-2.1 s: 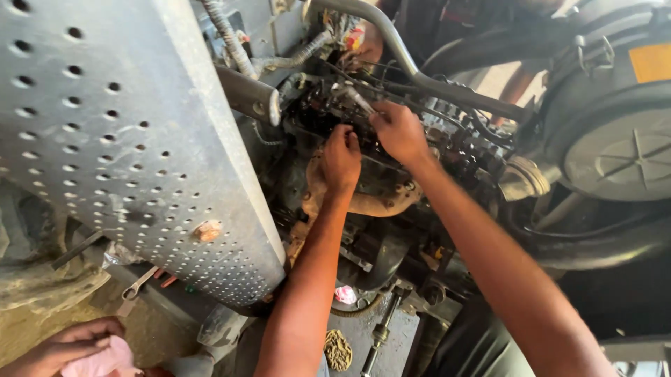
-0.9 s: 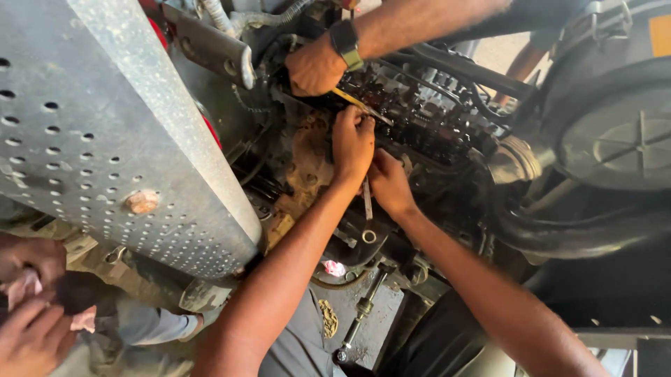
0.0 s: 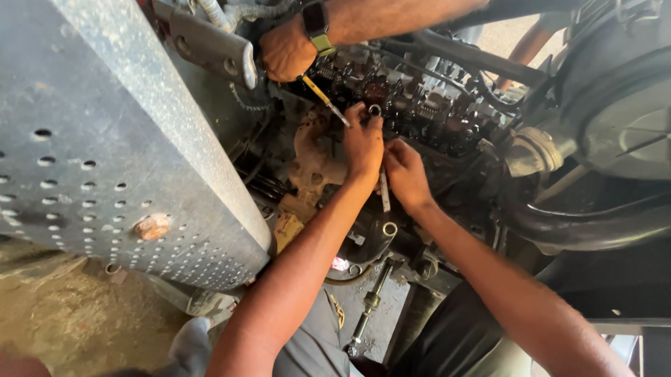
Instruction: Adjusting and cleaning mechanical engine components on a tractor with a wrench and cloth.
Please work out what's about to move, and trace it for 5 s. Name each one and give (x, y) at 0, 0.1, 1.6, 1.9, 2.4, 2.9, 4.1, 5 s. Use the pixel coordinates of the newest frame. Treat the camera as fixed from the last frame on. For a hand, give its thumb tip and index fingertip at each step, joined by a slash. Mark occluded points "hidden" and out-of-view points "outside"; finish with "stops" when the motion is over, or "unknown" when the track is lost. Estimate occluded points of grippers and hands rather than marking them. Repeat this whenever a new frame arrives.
silver double-ended ring wrench: (383, 176) (385, 176) (342, 126) (320, 121) (250, 99) (110, 203) outside outside
clear plastic bag of parts: (86, 241) (86, 241) (86, 241) (86, 241) (86, 241) (86, 241) (179, 347) outside
dirty white cloth: hidden hidden hidden hidden hidden hidden (203, 321) outside
left hand: (378, 116)/(363, 103) (381, 116)/(366, 103) (325, 98)/(319, 72) (296, 90)/(311, 78) (200, 151)/(230, 76) (100, 154)/(106, 137) (94, 318)/(112, 290) outside
right hand: (385, 152)/(378, 156) (386, 151)/(380, 156) (345, 122)/(330, 128) (324, 118)/(312, 127) (246, 141)/(262, 138) (109, 216)/(113, 210) (205, 363)/(217, 343) outside

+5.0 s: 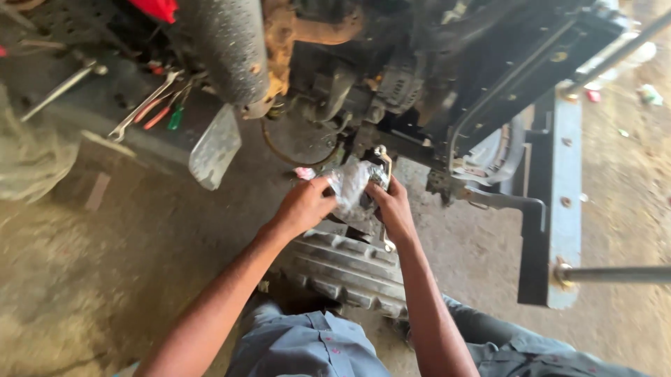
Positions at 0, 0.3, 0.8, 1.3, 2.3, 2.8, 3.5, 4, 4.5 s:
silver double-ended ring wrench: (386, 199) (362, 182) (274, 176) (254, 146) (266, 172) (312, 185) (366, 201) (414, 180) (417, 168)
clear plastic bag of parts: (354, 191) (318, 172) (222, 168) (217, 118) (166, 101) stops
dirty white cloth: (348, 180) (291, 155) (185, 134) (27, 76) (248, 126) (352, 168) (349, 198) (407, 161) (414, 144)
left hand: (341, 200)/(341, 179) (277, 167)/(276, 162) (116, 140)/(159, 124) outside (220, 168)/(242, 147) (312, 231)/(331, 214) (347, 199)/(353, 194) (409, 202)/(403, 173) (413, 186)/(405, 160)
right hand: (368, 184)/(367, 178) (342, 168)/(342, 166) (254, 163)/(256, 161) (241, 125)/(244, 126) (254, 160)/(263, 141) (342, 184)/(344, 184) (357, 190)/(349, 184) (409, 171)/(407, 166) (411, 162)/(410, 152)

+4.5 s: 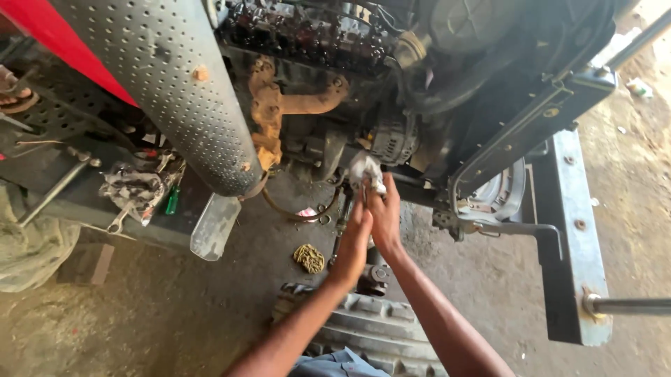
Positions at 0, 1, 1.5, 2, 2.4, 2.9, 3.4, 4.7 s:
silver double-ended ring wrench: (377, 191) hidden hidden (357, 239) (370, 223) (363, 244) (347, 219) (360, 237)
dirty white cloth: (365, 170) (340, 198) (348, 197) (352, 205) (360, 210) (368, 211) (322, 200) (342, 209)
left hand: (367, 214)/(361, 186) (351, 218)/(353, 217) (361, 228)/(363, 216) (351, 207)/(352, 192) (366, 212)/(363, 204) (359, 201)/(363, 191) (310, 167)/(316, 169) (328, 186)/(341, 183)
right hand: (369, 187)/(368, 177) (328, 222)/(328, 203) (345, 222)/(343, 204) (367, 195)/(352, 204) (361, 206)/(351, 208) (351, 216)/(348, 216) (348, 228)/(339, 226) (359, 236)/(356, 246)

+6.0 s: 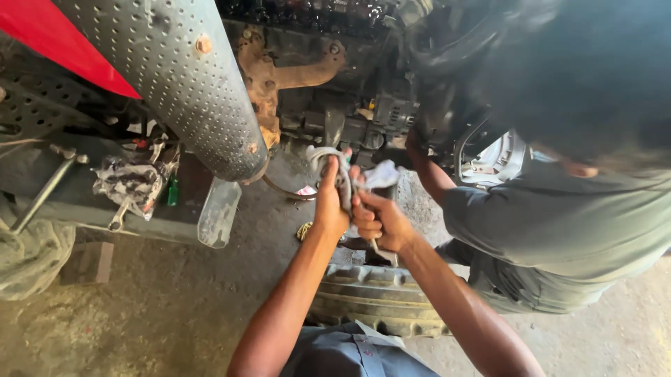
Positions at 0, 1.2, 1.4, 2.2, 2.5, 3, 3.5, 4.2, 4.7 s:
silver double-ended ring wrench: (361, 207) (335, 232) (338, 241) (344, 212) (322, 232) (342, 251) (345, 270) (370, 303) (313, 260)
dirty white cloth: (346, 175) (328, 179) (336, 190) (331, 187) (326, 187) (356, 205) (387, 231) (376, 222) (376, 195)
left hand: (329, 159)/(348, 152) (317, 160)/(329, 168) (328, 167)/(332, 182) (334, 181)/(343, 177) (331, 182)/(331, 184) (359, 199)/(364, 197) (345, 221)/(346, 220) (368, 236)/(374, 241) (337, 217)/(354, 234)
right hand: (364, 189)/(359, 202) (382, 193)/(371, 200) (413, 181)/(405, 179) (345, 211)/(344, 225) (338, 236)/(333, 240) (372, 224)/(361, 225) (414, 236)/(399, 235) (378, 228)/(374, 219) (417, 150)/(407, 150)

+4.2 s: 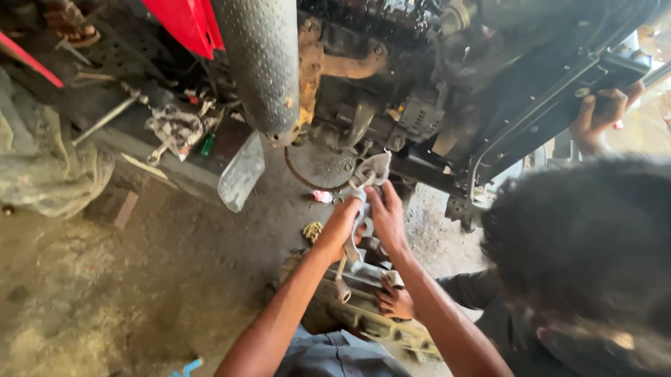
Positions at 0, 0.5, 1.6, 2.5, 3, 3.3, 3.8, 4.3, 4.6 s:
silver double-ended ring wrench: (345, 254) (306, 203) (284, 152) (270, 91) (262, 96) (255, 85) (307, 56) (351, 72) (357, 70)
dirty white cloth: (367, 186) (372, 163) (344, 154) (292, 85) (292, 116) (276, 104) (336, 50) (384, 73) (403, 77)
left hand: (357, 196)/(362, 204) (336, 172)/(346, 191) (304, 134)/(309, 138) (296, 68)/(307, 81) (296, 73)/(303, 85) (283, 66)/(291, 77) (336, 30)/(351, 32) (375, 33)/(381, 42) (384, 34)/(390, 44)
right hand: (367, 189)/(366, 184) (413, 132)/(406, 133) (384, 140)/(381, 136) (313, 23)/(319, 12) (326, 62)/(327, 71) (285, 40)/(286, 47) (344, 8)/(342, 2) (379, 50)/(378, 35) (394, 53)/(391, 43)

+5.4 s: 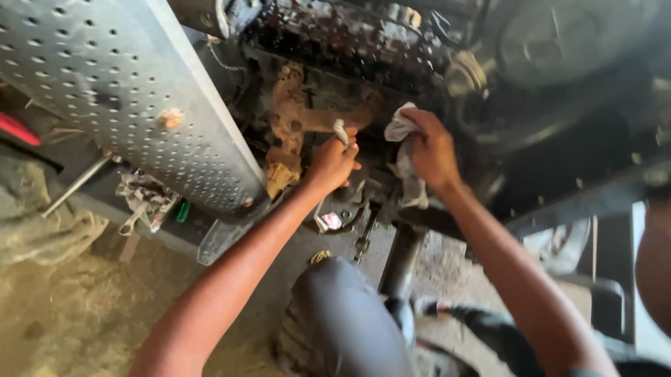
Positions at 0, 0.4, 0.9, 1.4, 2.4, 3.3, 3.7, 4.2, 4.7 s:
silver double-ended ring wrench: (330, 178) (358, 134) (368, 133) (366, 144) (356, 138) (366, 167) (367, 157) (351, 152) (362, 114)
dirty white cloth: (407, 152) (376, 142) (381, 146) (395, 124) (390, 121) (373, 109) (389, 126) (363, 131) (366, 114)
left hand: (355, 144)/(355, 134) (353, 139)/(354, 129) (361, 143)/(365, 130) (388, 116)/(381, 88) (367, 96)/(381, 95) (381, 124)/(392, 130) (380, 123)/(388, 113) (345, 96)/(356, 99) (361, 89)/(358, 88)
right hand: (419, 133)/(405, 111) (378, 135)/(365, 115) (386, 134)/(370, 116) (394, 107)/(386, 88) (386, 98)/(382, 94) (379, 112)/(379, 101) (388, 101)/(381, 97) (383, 112)/(381, 119) (372, 118)/(369, 117)

